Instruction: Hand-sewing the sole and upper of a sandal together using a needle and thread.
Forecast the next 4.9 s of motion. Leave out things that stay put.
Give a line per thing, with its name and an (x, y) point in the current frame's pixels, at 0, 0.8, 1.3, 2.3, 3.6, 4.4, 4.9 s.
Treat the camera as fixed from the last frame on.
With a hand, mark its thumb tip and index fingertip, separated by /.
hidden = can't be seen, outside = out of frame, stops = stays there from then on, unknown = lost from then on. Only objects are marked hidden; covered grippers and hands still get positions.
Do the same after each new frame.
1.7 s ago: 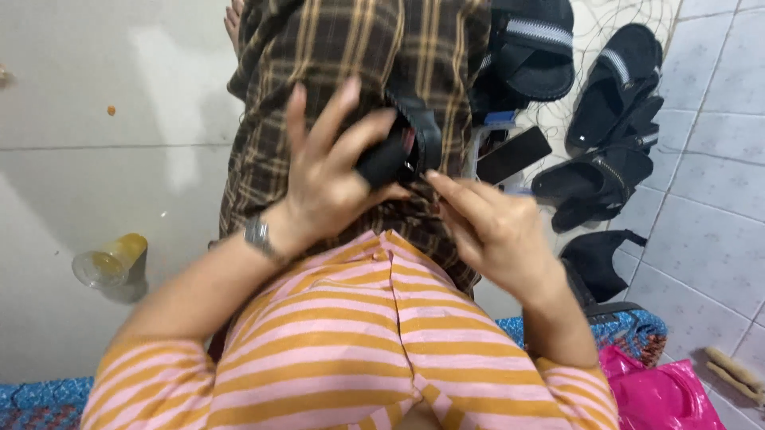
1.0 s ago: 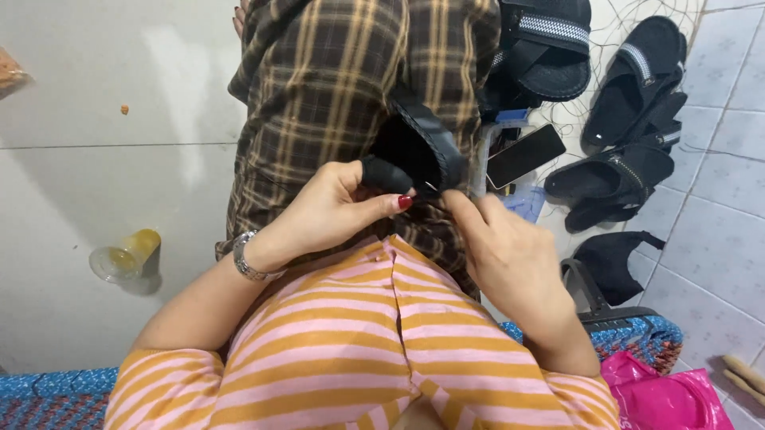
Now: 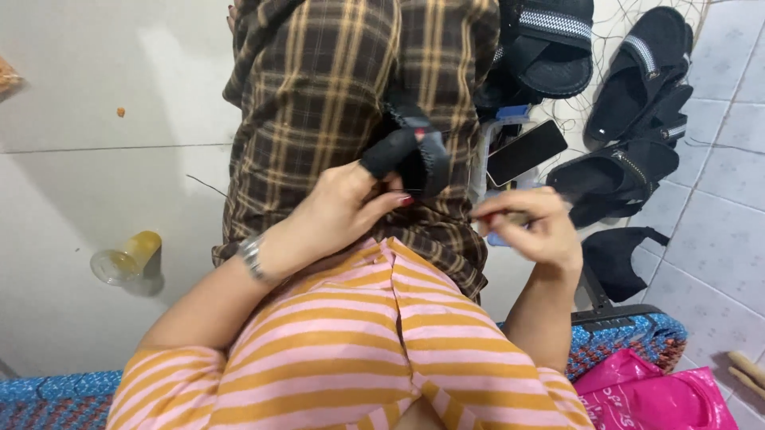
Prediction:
wooden-handled sewing awl: (504, 219) (471, 204) (449, 198) (461, 213) (470, 202) (476, 212) hidden
black sewing thread: (442, 210) (360, 167) (399, 188) hidden (414, 196) (427, 201) (384, 181)
left hand: (400, 202)/(394, 186) (276, 139)/(247, 83) (364, 218)/(390, 162) (414, 186)/(407, 133) (394, 217)/(405, 194) (409, 191)/(410, 161) (366, 210)/(368, 194)
right hand: (489, 218)/(478, 215) (475, 218)/(467, 191) (463, 224)/(449, 187) (455, 231)/(433, 178) (478, 220)/(445, 190) (448, 220)/(451, 223) (404, 193)/(394, 192)

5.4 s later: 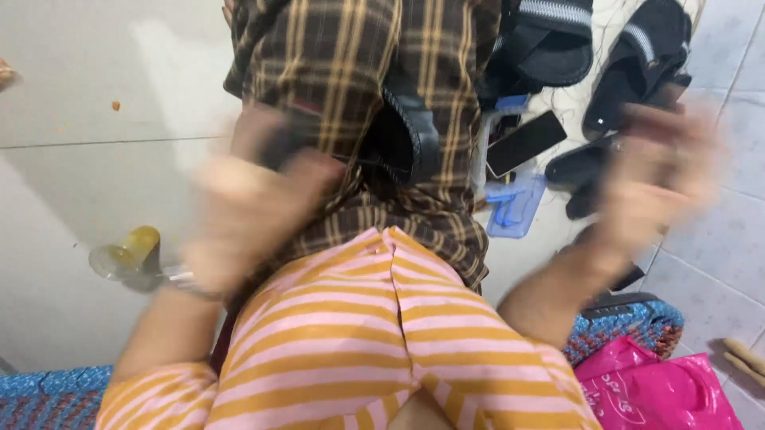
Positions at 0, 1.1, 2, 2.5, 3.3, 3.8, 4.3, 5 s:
black sandal with stitched sole: (402, 134) (421, 82) (416, 103) (444, 115) (415, 110) (420, 115) (418, 108) (418, 115)
wooden-handled sewing awl: hidden (480, 170) (497, 186) (490, 188) (447, 184) (464, 207) (480, 228) (434, 223)
black sewing thread: (362, 162) hidden (378, 154) (388, 159) (408, 168) (455, 213) (431, 204) (407, 207)
left hand: (328, 159)/(295, 127) (418, 128)/(409, 137) (384, 175)/(367, 43) (421, 159)/(430, 103) (392, 219)/(408, 204) (416, 204)/(415, 201) (421, 184)/(423, 154) (408, 222)/(407, 209)
right hand: (646, 135)/(672, 101) (444, 153)/(450, 166) (484, 194)/(457, 162) (485, 205)/(456, 159) (451, 194)/(452, 181) (527, 265)/(504, 226) (448, 223)/(449, 219) (429, 214)/(418, 199)

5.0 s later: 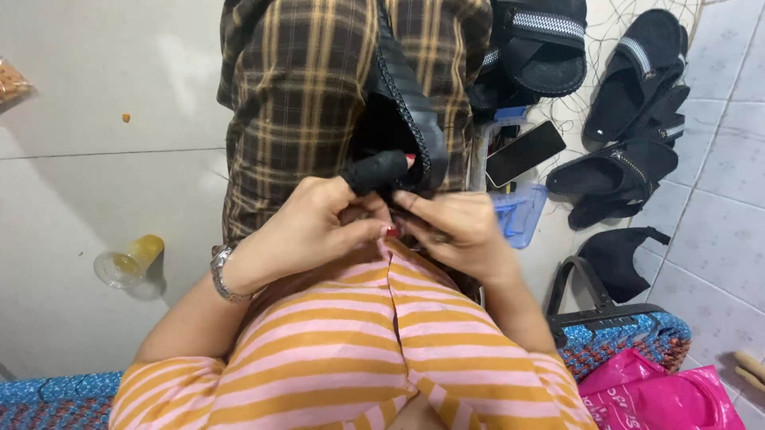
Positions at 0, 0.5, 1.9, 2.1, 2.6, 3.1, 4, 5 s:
black sandal with stitched sole: (402, 115) (402, 115) (393, 99) (389, 98) (383, 114) (372, 126) (407, 134) (384, 128)
wooden-handled sewing awl: (421, 223) (717, 236) (490, 146) (485, 143) (468, 168) (449, 197) (437, 196) (424, 197)
black sewing thread: (392, 208) (338, 159) (394, 178) (265, 165) (400, 202) (307, 177) (411, 196) (396, 193)
left hand: (392, 223)/(390, 210) (246, 134)/(240, 103) (343, 170)/(334, 137) (402, 203)/(403, 163) (378, 205)/(381, 177) (123, 112)/(82, 121) (402, 174)/(400, 133) (375, 234)/(385, 227)
right hand: (416, 214)/(404, 200) (696, 218)/(729, 208) (463, 161)/(457, 116) (456, 159)/(452, 113) (422, 231)/(419, 221) (446, 213)/(411, 181) (452, 215)/(429, 174) (435, 209)/(425, 190)

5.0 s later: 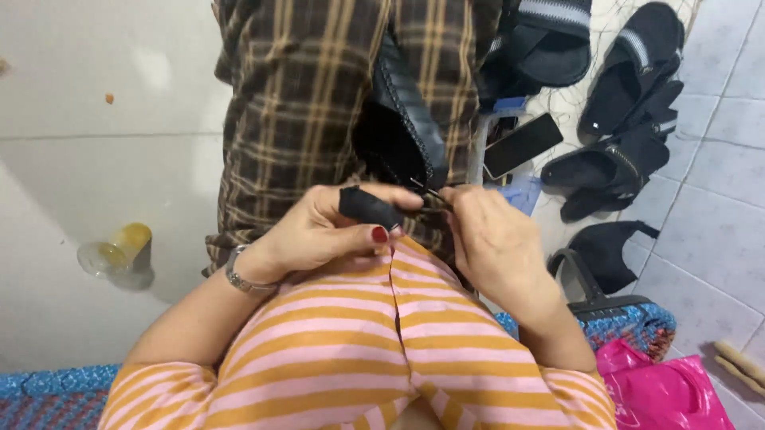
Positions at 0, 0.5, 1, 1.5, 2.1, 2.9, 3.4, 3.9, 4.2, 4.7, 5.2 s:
black sandal with stitched sole: (402, 122) (413, 125) (400, 116) (403, 122) (416, 130) (399, 125) (399, 125) (401, 98) (409, 106) (405, 110) (411, 102)
wooden-handled sewing awl: (438, 196) (478, 211) (485, 228) (488, 224) (527, 224) (695, 254) (546, 206) (459, 152) (478, 211) (474, 203) (471, 196)
black sewing thread: (412, 191) (430, 197) (436, 203) (442, 209) (467, 211) (518, 193) (484, 191) (448, 189) (425, 188) (422, 178) (419, 170)
left hand: (387, 233)/(399, 226) (401, 219)/(411, 196) (414, 189)/(410, 158) (413, 187)/(397, 186) (441, 204)/(427, 195) (223, 111)/(204, 130) (317, 156)/(314, 120) (412, 185)/(397, 156) (403, 166)/(382, 166) (390, 188)/(377, 186) (399, 139)/(374, 153)
right hand: (449, 210)/(440, 190) (490, 241)/(456, 205) (444, 234)/(449, 223) (454, 225)/(456, 222) (495, 212)/(499, 208) (673, 222)/(686, 222) (517, 181)/(528, 146) (423, 144)/(433, 98) (446, 192)/(446, 194) (414, 188)/(445, 142) (435, 175)/(437, 184)

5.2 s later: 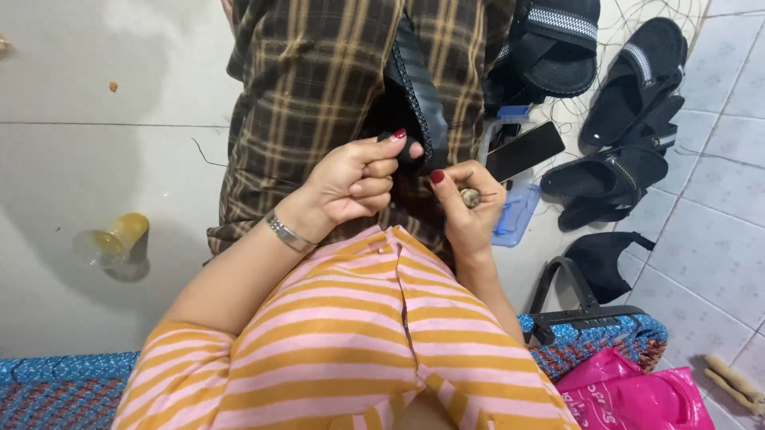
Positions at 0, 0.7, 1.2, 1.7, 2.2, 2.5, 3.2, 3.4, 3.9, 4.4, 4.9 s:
black sandal with stitched sole: (412, 103) (409, 116) (419, 105) (427, 109) (420, 111) (429, 110) (428, 105) (428, 106) (433, 108) (435, 109) (425, 109)
wooden-handled sewing awl: (469, 197) (473, 199) (477, 200) (483, 188) (443, 183) (456, 187) (485, 196) (485, 196) (473, 192) (490, 197) (450, 183)
black sewing thread: (418, 170) (307, 144) (412, 178) (416, 177) (420, 176) (423, 175) hidden hidden hidden hidden hidden
left hand: (400, 139)/(376, 152) (164, 109)/(173, 107) (416, 192)/(416, 121) (426, 167)/(429, 127) (423, 185)/(409, 145) (429, 180)/(420, 132) (429, 168)/(423, 127) (432, 166)/(425, 136) (435, 167)/(422, 142) (435, 166)/(425, 138) (426, 178)/(407, 152)
right hand: (434, 176)/(435, 185) (478, 260)/(450, 232) (475, 214)/(445, 168) (479, 204)/(452, 159) (454, 202)/(445, 172) (475, 218)/(466, 181) (473, 206)/(455, 163) (476, 208)/(458, 159) (480, 201)/(455, 169) (485, 213)/(461, 163) (459, 194)/(449, 163)

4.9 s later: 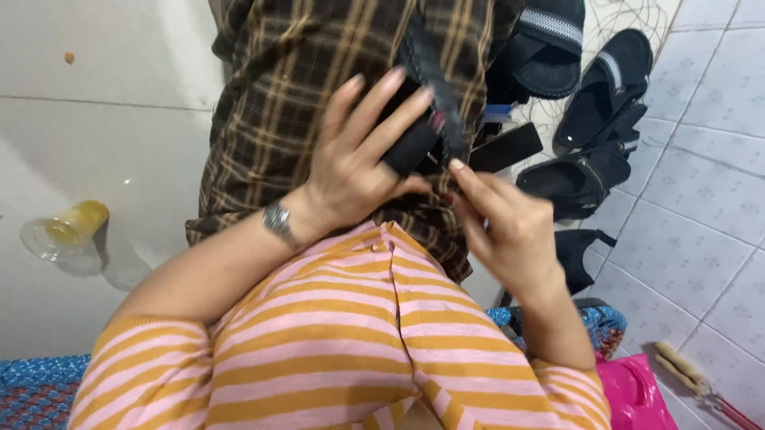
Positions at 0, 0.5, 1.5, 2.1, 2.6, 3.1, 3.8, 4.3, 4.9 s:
black sandal with stitched sole: (435, 105) (422, 100) (415, 109) (420, 102) (425, 105) (419, 107) (422, 86) (424, 93) (428, 92)
wooden-handled sewing awl: (455, 185) (448, 187) (445, 187) (489, 224) (521, 212) (657, 227) (488, 145) (636, 158) (475, 198)
black sewing thread: hidden (418, 178) (418, 185) (442, 194) (463, 202) (573, 184) (542, 171) (524, 164) (436, 174)
left hand: (431, 179)/(411, 149) (407, 183)/(376, 191) (400, 187)/(406, 167) (421, 186)/(428, 155) (430, 184)/(432, 170) (160, 42)/(118, 29) (416, 174)/(410, 159) (431, 186)/(412, 161) (420, 140)/(388, 154)
right hand: (464, 196)/(457, 165) (457, 200)/(456, 186) (456, 195)/(454, 182) (455, 223)/(459, 219) (498, 212)/(492, 202) (642, 200)/(653, 202) (461, 139)/(484, 83) (620, 142)/(628, 133) (444, 177)/(439, 192)

